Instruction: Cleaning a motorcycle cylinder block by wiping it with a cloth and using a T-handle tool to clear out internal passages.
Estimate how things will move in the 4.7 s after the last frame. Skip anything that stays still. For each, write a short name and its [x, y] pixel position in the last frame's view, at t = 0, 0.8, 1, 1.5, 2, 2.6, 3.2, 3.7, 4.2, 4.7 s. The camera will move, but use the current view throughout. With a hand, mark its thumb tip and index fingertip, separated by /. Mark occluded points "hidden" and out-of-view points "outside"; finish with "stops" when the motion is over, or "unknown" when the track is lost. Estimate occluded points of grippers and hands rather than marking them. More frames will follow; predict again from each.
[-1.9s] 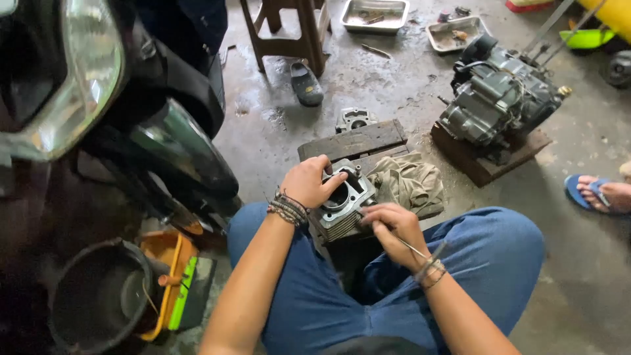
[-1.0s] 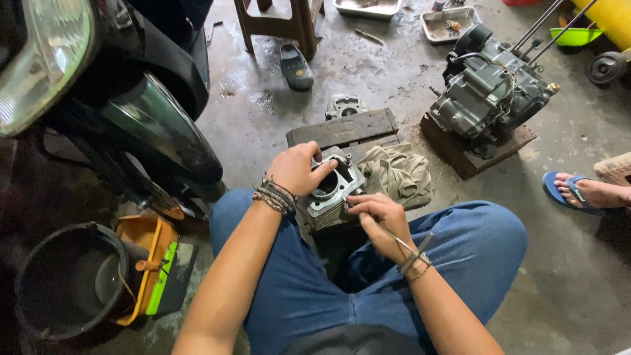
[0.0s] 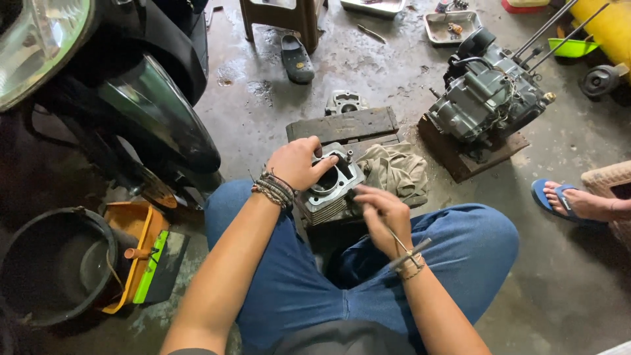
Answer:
right hand: [367, 205]/[353, 201] [371, 201]/[360, 199] [371, 199]/[360, 196] [367, 203]/[355, 203] [357, 215]/[345, 213] [363, 211]/[349, 210] [371, 204]/[359, 201] stops

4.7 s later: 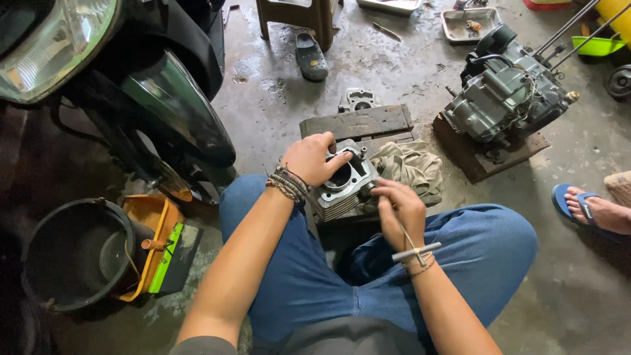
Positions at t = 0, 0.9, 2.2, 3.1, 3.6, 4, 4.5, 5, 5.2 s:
finned metal cylinder block: [343, 180] [341, 181] [344, 179] [343, 181] [342, 180] [338, 169] stops
metal T-handle tool: [402, 229] [397, 231] [394, 240] [399, 229] [400, 230] [406, 223] [403, 215] stops
left hand: [347, 157]/[329, 153] [347, 158]/[329, 154] [351, 160]/[328, 151] [345, 191]/[328, 158] [348, 188]/[327, 157] [348, 175]/[323, 147] [351, 182]/[327, 152] [344, 158]/[324, 151] [345, 157]/[325, 150]
right hand: [383, 196]/[371, 194] [379, 198]/[369, 194] [372, 207]/[362, 204] [375, 203]/[365, 201] [375, 201]/[364, 198] [381, 195]/[371, 192] [376, 191]/[364, 189] [375, 194]/[363, 194] [373, 195]/[363, 196]

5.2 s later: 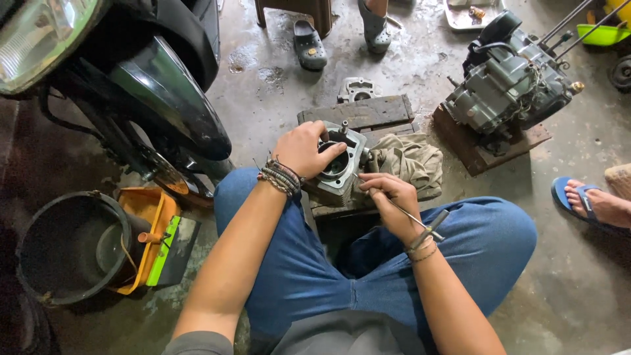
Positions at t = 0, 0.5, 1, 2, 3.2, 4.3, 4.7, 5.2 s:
metal T-handle tool: [403, 211] [403, 209] [405, 206] [398, 229] [398, 222] [393, 230] [394, 235] [394, 225]
right hand: [371, 187]/[360, 189] [373, 187]/[361, 186] [376, 182]/[364, 180] [365, 203]/[353, 203] [371, 195]/[357, 193] [363, 202]/[353, 201] [364, 202]/[353, 201] [371, 196]/[359, 194]

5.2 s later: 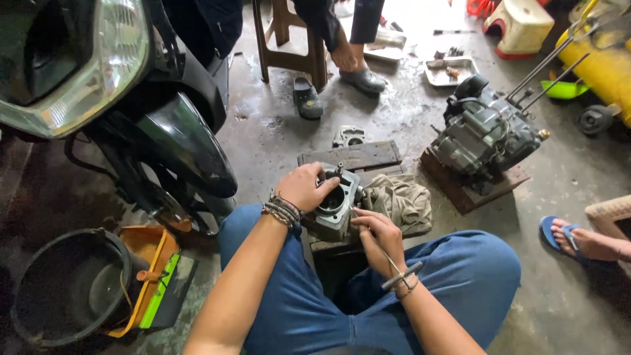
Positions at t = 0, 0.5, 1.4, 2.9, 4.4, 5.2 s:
left hand: [337, 181]/[318, 181] [338, 180]/[318, 181] [338, 179]/[319, 178] [331, 167]/[313, 169] stops

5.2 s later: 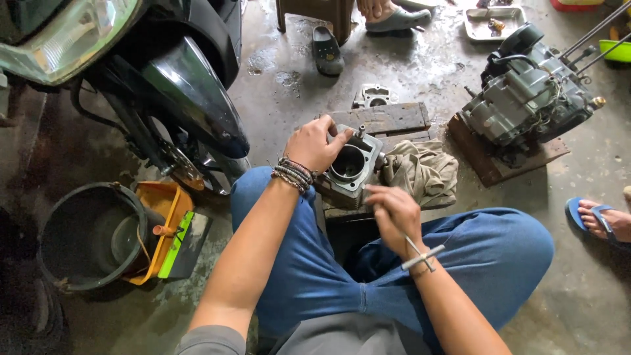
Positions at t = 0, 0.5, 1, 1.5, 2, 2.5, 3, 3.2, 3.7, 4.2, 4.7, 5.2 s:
metal T-handle tool: [405, 236] [404, 242] [403, 246] [402, 242] [405, 241] [407, 237] [406, 244] [405, 242] [394, 252] [401, 249] [395, 251] [395, 253]
right hand: [376, 202]/[365, 204] [374, 208]/[363, 211] [372, 212]/[363, 215] [374, 211]/[364, 212] [378, 209]/[366, 212] [379, 205]/[369, 208] [377, 211]/[366, 213] [377, 207]/[367, 210] [369, 215]/[358, 216] [375, 215]/[365, 215] stops

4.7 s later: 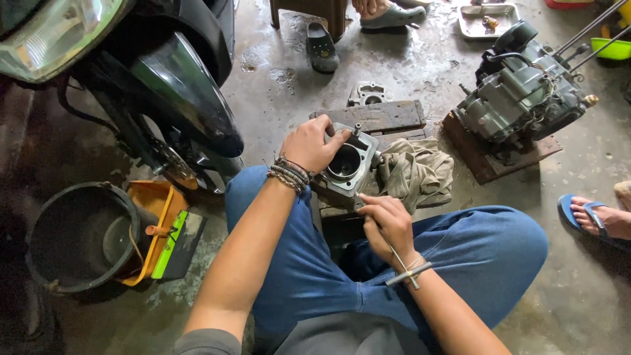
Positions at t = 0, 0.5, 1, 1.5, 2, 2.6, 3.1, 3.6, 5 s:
metal T-handle tool: [390, 248] [391, 250] [392, 249] [393, 241] [401, 231] [398, 239] [401, 238] [401, 239] [432, 217]
left hand: [347, 134]/[329, 138] [346, 132]/[328, 136] [346, 132]/[328, 137] [345, 132]/[327, 136] [346, 133]/[329, 137] [347, 133]/[328, 138] [347, 134]/[328, 138] [347, 136]/[329, 139] [346, 185]/[343, 145]
right hand: [368, 214]/[359, 214] [368, 211]/[359, 212] [369, 213]/[360, 213] [372, 211]/[363, 212] [381, 201]/[370, 204] [375, 204]/[364, 203] [376, 202]/[364, 203] [376, 202]/[364, 203] [412, 187]/[400, 184]

